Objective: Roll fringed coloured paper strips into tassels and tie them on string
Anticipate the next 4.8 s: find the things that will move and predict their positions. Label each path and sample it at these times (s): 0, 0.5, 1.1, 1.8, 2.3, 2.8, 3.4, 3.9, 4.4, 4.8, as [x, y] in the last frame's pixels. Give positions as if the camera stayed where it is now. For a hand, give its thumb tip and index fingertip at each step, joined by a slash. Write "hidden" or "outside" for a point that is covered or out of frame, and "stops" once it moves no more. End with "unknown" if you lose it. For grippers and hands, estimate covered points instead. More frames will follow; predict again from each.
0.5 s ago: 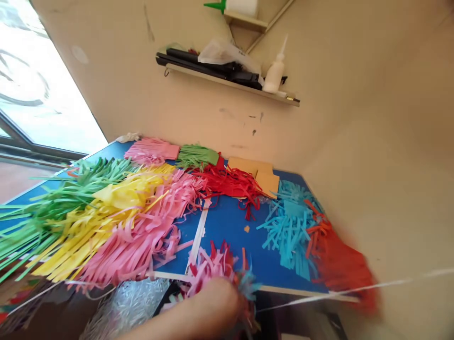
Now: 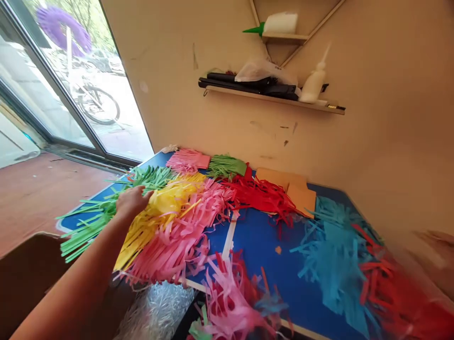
yellow fringed paper strip: [169, 196] [164, 194] [228, 204] [237, 215] [240, 219] [277, 240] [264, 243] [267, 239] [287, 251] [271, 248]
left hand: [159, 190]/[156, 197] [150, 175]/[147, 180] [224, 194]/[214, 197] [240, 222]/[227, 212] [201, 199]/[193, 201] [228, 211]/[229, 202] [265, 240]/[262, 232] [253, 246]/[266, 249] [274, 257]/[282, 257] [261, 257]/[264, 259]

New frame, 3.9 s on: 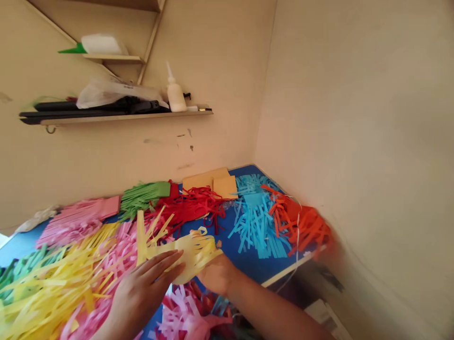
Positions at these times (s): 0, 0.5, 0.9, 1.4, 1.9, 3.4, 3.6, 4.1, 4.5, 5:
yellow fringed paper strip: [186, 255] [216, 247] [208, 253] [212, 256] [211, 257] [209, 253] stops
left hand: [170, 276]/[187, 266] [212, 260]/[220, 254] [201, 270]/[206, 269] [202, 254]/[202, 259] [200, 253]/[198, 259] [195, 260]/[201, 262] [196, 260]/[201, 261] [200, 251]/[198, 260] [200, 251]/[198, 261] [198, 252]/[196, 258]
right hand: [198, 246]/[188, 243] [226, 265]/[224, 238] [220, 261]/[214, 265] [219, 249]/[223, 255] [215, 246]/[221, 249] [223, 260]/[218, 255] [224, 251]/[220, 253] [221, 246]/[225, 249] [221, 243]/[226, 249] [223, 242]/[227, 243]

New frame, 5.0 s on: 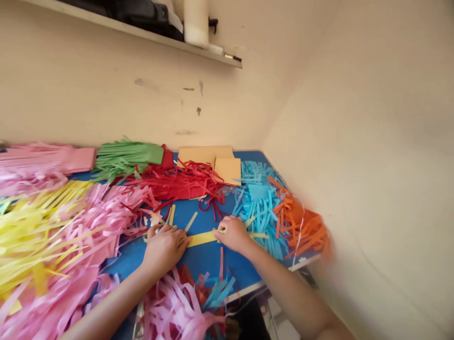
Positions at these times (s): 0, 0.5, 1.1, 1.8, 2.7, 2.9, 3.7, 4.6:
yellow fringed paper strip: [201, 238] [202, 237] [199, 235] [199, 236] [203, 234] [203, 235] [201, 236] outside
left hand: [188, 237]/[184, 242] [195, 245]/[197, 242] [186, 240]/[188, 242] [186, 237]/[183, 240] [196, 237]/[197, 240] [195, 234]/[196, 237] [189, 237]/[196, 237] [195, 339]/[218, 324]
right hand: [217, 229]/[221, 232] [209, 241]/[210, 241] [210, 239]/[214, 234] [214, 234]/[219, 234] [212, 231]/[216, 234] [207, 234]/[209, 233] [212, 232]/[212, 233] [224, 318]/[213, 328]

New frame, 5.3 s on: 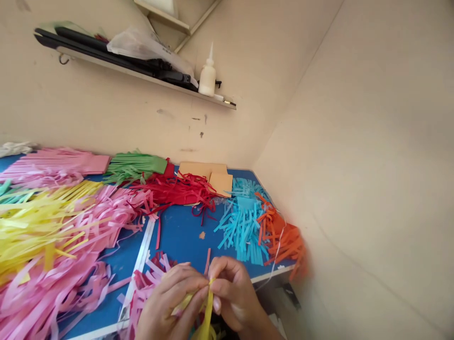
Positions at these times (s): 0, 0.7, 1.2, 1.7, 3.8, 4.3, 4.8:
white string: [277, 255] [277, 255] [277, 255] [277, 255] [234, 245] [226, 261] [198, 265]
yellow fringed paper strip: [206, 307] [182, 301] [166, 298] [168, 311] hidden hidden [175, 313]
right hand: [211, 285]/[212, 280] [219, 204]/[217, 204] [188, 253]/[189, 254] [192, 266]/[194, 264] [242, 252]/[240, 255] [257, 208]/[258, 213] [198, 274]/[196, 282]

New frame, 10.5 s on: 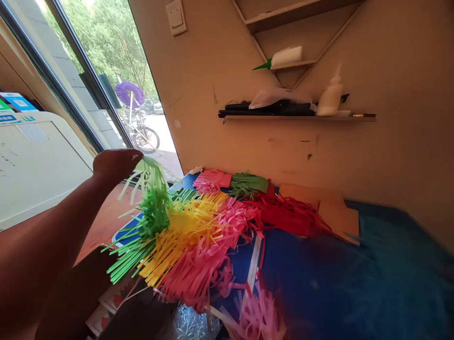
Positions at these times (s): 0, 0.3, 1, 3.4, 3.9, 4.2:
green fringed paper strip: [150, 187] [224, 167] [317, 237] [301, 262] [303, 265] [298, 267]
left hand: [142, 157]/[141, 158] [231, 179]/[229, 178] [330, 261]/[320, 244] [282, 263]/[293, 257] [303, 288]/[314, 289] [289, 266]/[286, 271]

